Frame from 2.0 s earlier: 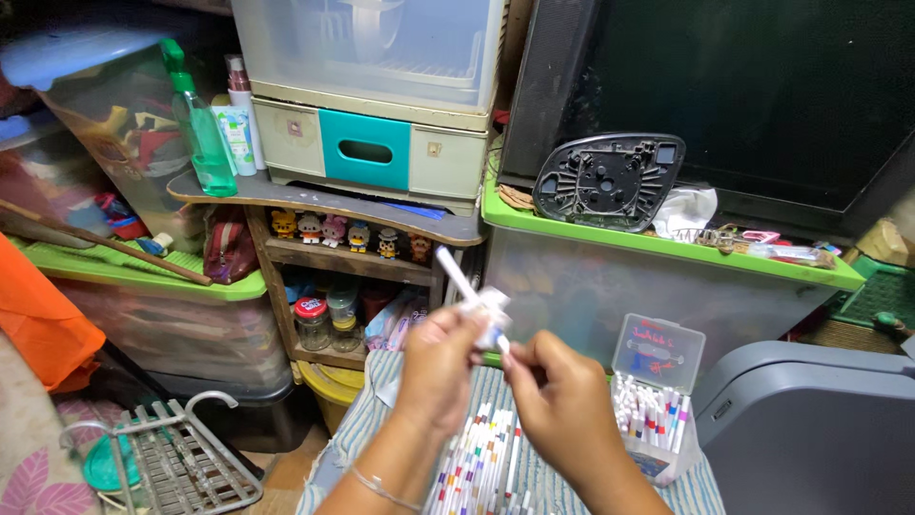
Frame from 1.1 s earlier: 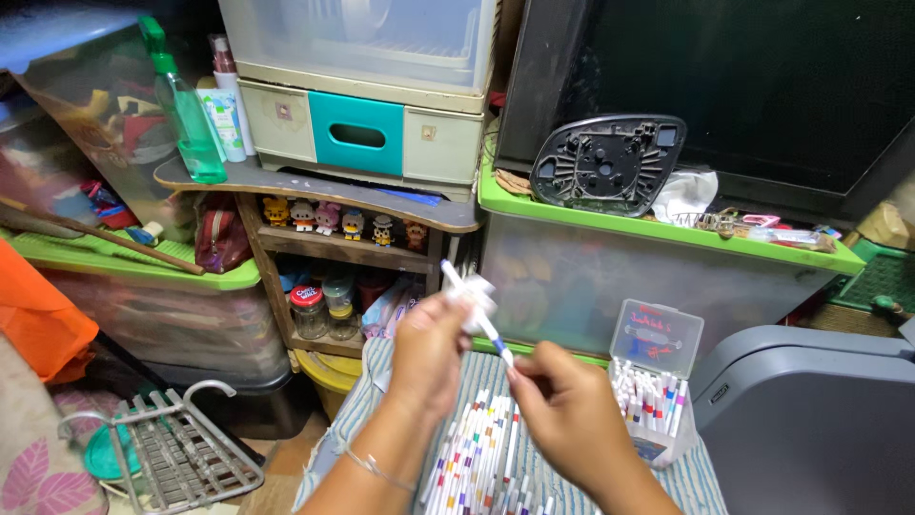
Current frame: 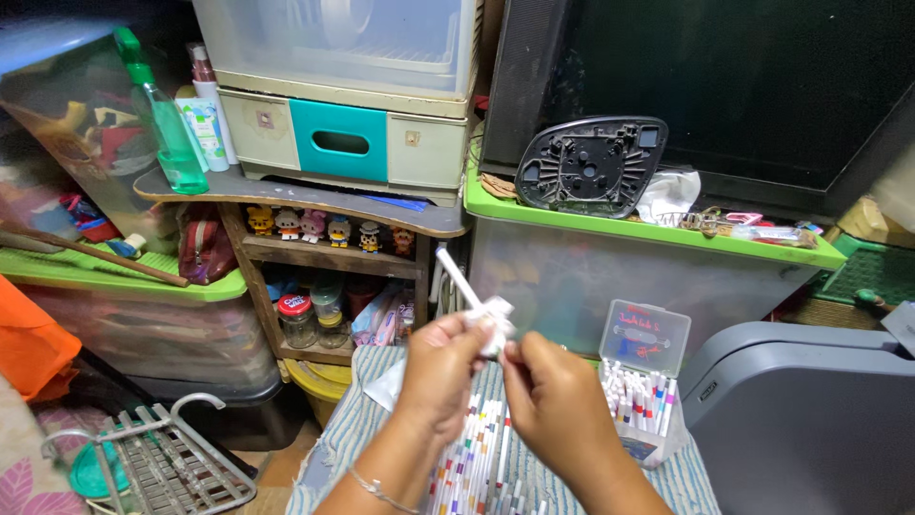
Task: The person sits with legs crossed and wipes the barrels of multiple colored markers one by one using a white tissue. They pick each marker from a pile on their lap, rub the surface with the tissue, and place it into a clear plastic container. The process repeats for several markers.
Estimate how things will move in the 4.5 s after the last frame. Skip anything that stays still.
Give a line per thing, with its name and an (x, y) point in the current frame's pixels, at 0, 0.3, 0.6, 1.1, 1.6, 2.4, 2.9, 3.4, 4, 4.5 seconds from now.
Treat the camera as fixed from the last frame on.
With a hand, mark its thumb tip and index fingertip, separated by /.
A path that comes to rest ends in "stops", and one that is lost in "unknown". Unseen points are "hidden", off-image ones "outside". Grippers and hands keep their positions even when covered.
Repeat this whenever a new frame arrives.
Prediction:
crumpled white tissue: (492, 323) (438, 284) (445, 299) (464, 310) (491, 328) (492, 331) (476, 329) (461, 313) (490, 332) (454, 305)
white marker with blue band: (470, 296) (477, 337) (477, 340) (472, 323) (468, 304) (472, 306) (467, 321) (467, 328) (473, 309) (471, 337)
left hand: (491, 327)/(500, 320) (430, 292)/(441, 288) (446, 308)/(454, 297) (466, 316)/(473, 304) (491, 327)/(498, 320) (489, 328)/(496, 325) (475, 330)/(482, 317) (459, 319)/(466, 307) (484, 324)/(494, 326) (456, 309)/(467, 301)
right hand: (506, 362)/(521, 367) (527, 379)/(522, 386) (508, 388)/(511, 391) (505, 371)/(514, 372) (501, 364)/(512, 368) (505, 363)/(513, 364) (497, 383)/(510, 383) (500, 384)/(507, 379) (506, 362)/(508, 368) (501, 391)/(509, 392)

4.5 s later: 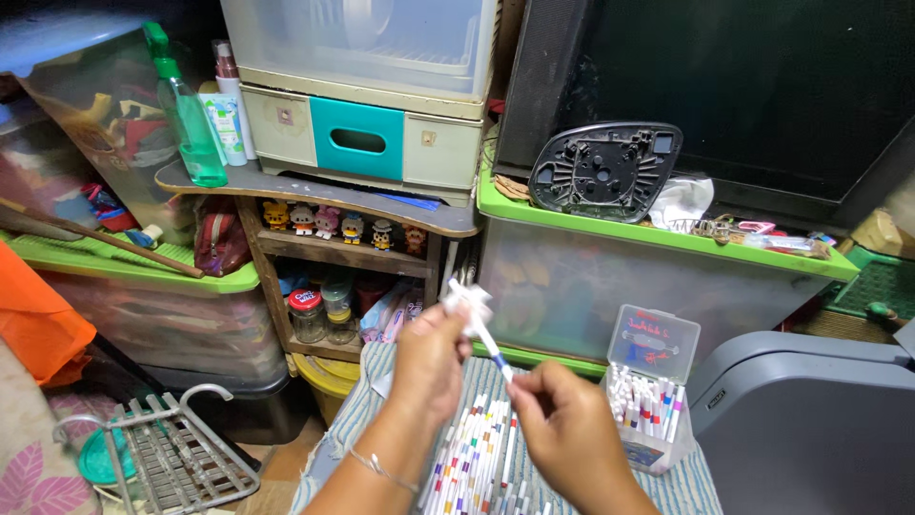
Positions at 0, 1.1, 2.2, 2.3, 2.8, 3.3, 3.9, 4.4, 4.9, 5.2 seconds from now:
crumpled white tissue: (467, 305) (533, 371) (446, 298) (460, 300) (502, 322) (443, 294) (471, 306) (494, 328) (439, 300) (471, 312)
white marker with blue band: (485, 336) (524, 387) (486, 351) (488, 340) (486, 300) (488, 347) (478, 318) (473, 303) (479, 346) (476, 321)
left hand: (470, 308)/(481, 301) (528, 362)/(542, 367) (448, 297)/(461, 293) (463, 308)/(475, 302) (496, 320)/(506, 316) (437, 298)/(451, 294) (471, 317)/(476, 307) (490, 319)/(499, 318) (441, 307)/(452, 301) (473, 315)/(482, 300)
right hand: (513, 391)/(521, 392) (527, 310)/(530, 314) (520, 404)/(530, 399) (519, 388)/(532, 387) (520, 365)/(533, 366) (529, 397)/(529, 388) (514, 365)/(523, 372) (507, 364)/(522, 366) (509, 384)/(513, 384) (508, 376)/(521, 382)

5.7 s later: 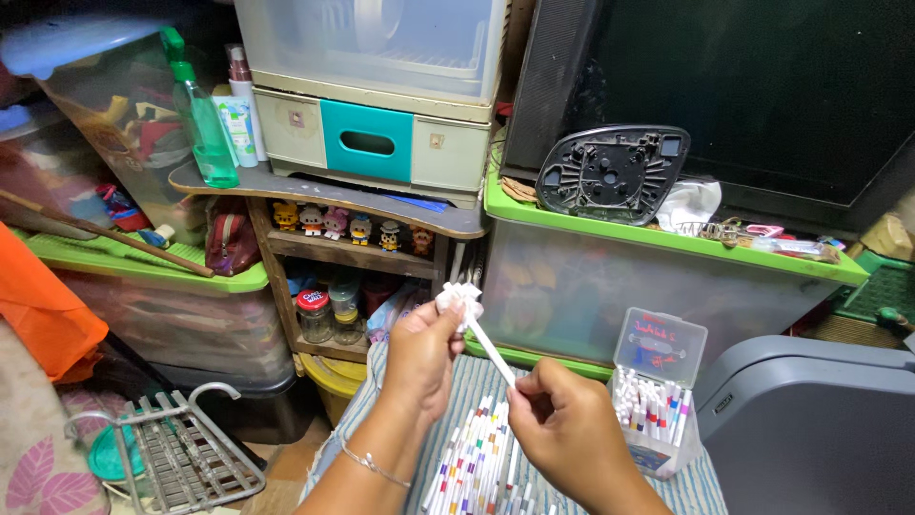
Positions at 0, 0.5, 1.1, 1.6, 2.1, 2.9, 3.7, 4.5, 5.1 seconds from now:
crumpled white tissue: (460, 302) (445, 288) (458, 302) (448, 299) (438, 292) (465, 308) (527, 378) (406, 319) (388, 334)
white marker with blue band: (485, 342) (489, 339) (478, 331) (479, 340) (480, 342) (478, 329) (533, 353) (674, 350) (662, 406)
left hand: (465, 305)/(475, 304) (445, 296)/(456, 288) (458, 310)/(468, 300) (457, 302)/(470, 300) (437, 298)/(446, 290) (462, 309)/(475, 304) (529, 381)/(541, 377) (399, 320)/(414, 320) (382, 335)/(393, 336)
right hand: (508, 391)/(522, 392) (534, 374)/(538, 383) (511, 382)/(519, 390) (505, 385)/(524, 389) (519, 377)/(521, 387) (504, 386)/(512, 392) (541, 321)/(543, 323) (692, 333)/(697, 333) (649, 413)/(657, 415)

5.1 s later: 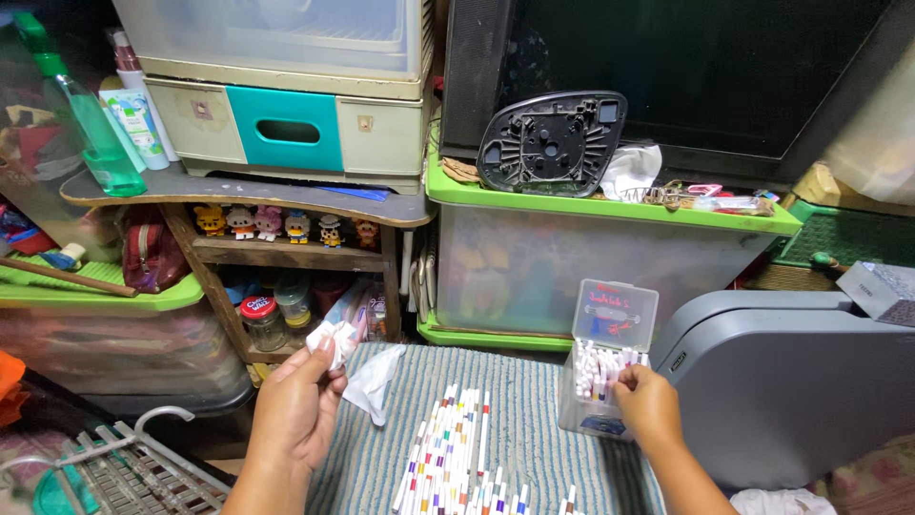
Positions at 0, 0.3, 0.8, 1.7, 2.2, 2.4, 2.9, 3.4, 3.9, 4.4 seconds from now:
crumpled white tissue: (335, 342) (334, 339) (344, 340) (359, 334) (407, 335) (422, 330) (419, 331) (399, 311) (395, 307) (390, 302)
white marker with red band: (483, 432) (483, 432) (483, 432) (485, 442) (452, 293) (407, 317) (401, 339) (415, 356) (412, 344) (419, 351)
left hand: (327, 344)/(340, 343) (328, 340)/(340, 341) (334, 341)/(353, 340) (347, 334)/(366, 332) (395, 339)/(410, 333) (411, 336)/(427, 323) (412, 330)/(426, 328) (396, 311)/(410, 306) (391, 306)/(407, 301) (377, 305)/(393, 301)
right hand: (613, 385)/(621, 386) (604, 391)/(614, 388) (523, 386)/(524, 380) (508, 427)/(500, 424) (491, 326)/(495, 324) (454, 356)/(455, 343) (448, 394)/(459, 390) (464, 399)/(470, 392) (463, 390)/(472, 384) (476, 383)/(471, 387)

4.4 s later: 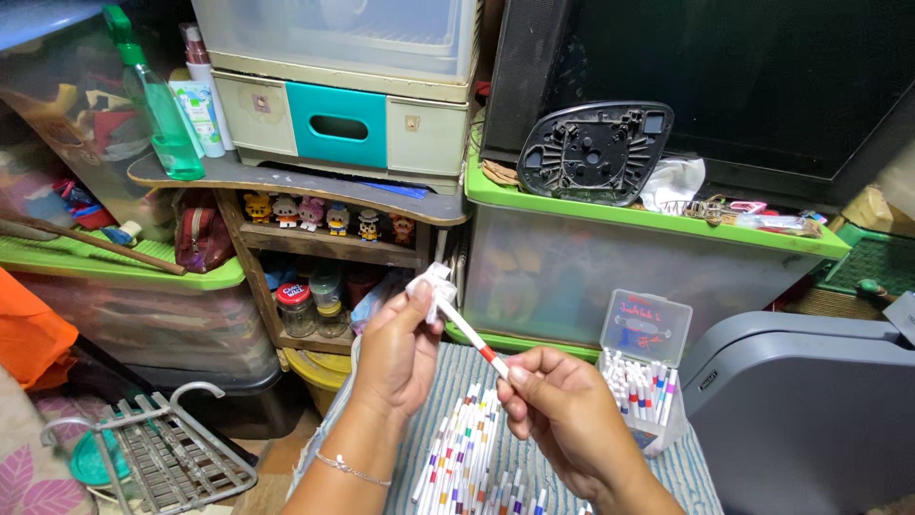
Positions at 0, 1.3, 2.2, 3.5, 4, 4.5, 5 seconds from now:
crumpled white tissue: (433, 288) (430, 292) (482, 327) (432, 291) (444, 299) (427, 285) (486, 323)
white marker with red band: (467, 332) (461, 336) (461, 303) (462, 332) (460, 318) (464, 333) (462, 296)
left hand: (421, 289)/(436, 288) (420, 297)/(436, 290) (474, 322)/(484, 313) (434, 290)/(448, 282) (439, 302)/(452, 297) (420, 288)/(433, 282) (479, 313)/(490, 314)
right hand: (514, 369)/(509, 372) (498, 380)/(496, 379) (495, 360)/(505, 358) (493, 379)/(501, 386) (496, 370)/(513, 378) (507, 377)/(511, 382) (497, 351)/(505, 359)

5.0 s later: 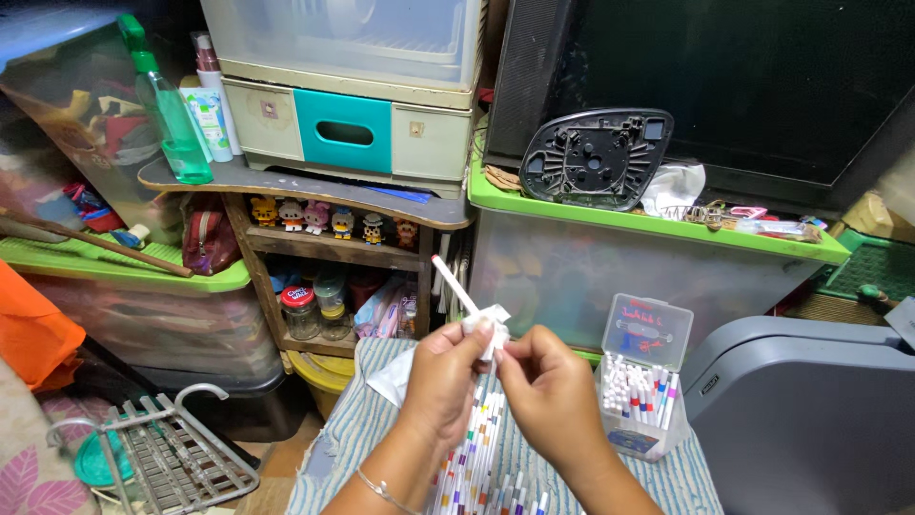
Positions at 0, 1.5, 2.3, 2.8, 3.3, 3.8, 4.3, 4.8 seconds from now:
crumpled white tissue: (489, 329) (463, 308) (457, 309) (426, 289) (449, 307) (446, 299) (429, 287) (458, 302)
white marker with red band: (466, 302) (470, 321) (464, 320) (465, 340) (467, 338) (470, 335) (470, 336) (470, 323)
left hand: (482, 319)/(493, 320) (461, 314)/(474, 304) (457, 312)/(468, 301) (411, 291)/(424, 291) (452, 312)/(463, 302) (448, 304)/(458, 298) (417, 291)/(432, 288) (456, 303)/(470, 293)
right hand: (501, 357)/(508, 365) (498, 372)/(504, 382) (495, 380)/(513, 388) (511, 381)/(509, 395) (497, 393)/(509, 394) (495, 383)/(510, 385) (520, 377)/(517, 380) (503, 382)/(515, 387)

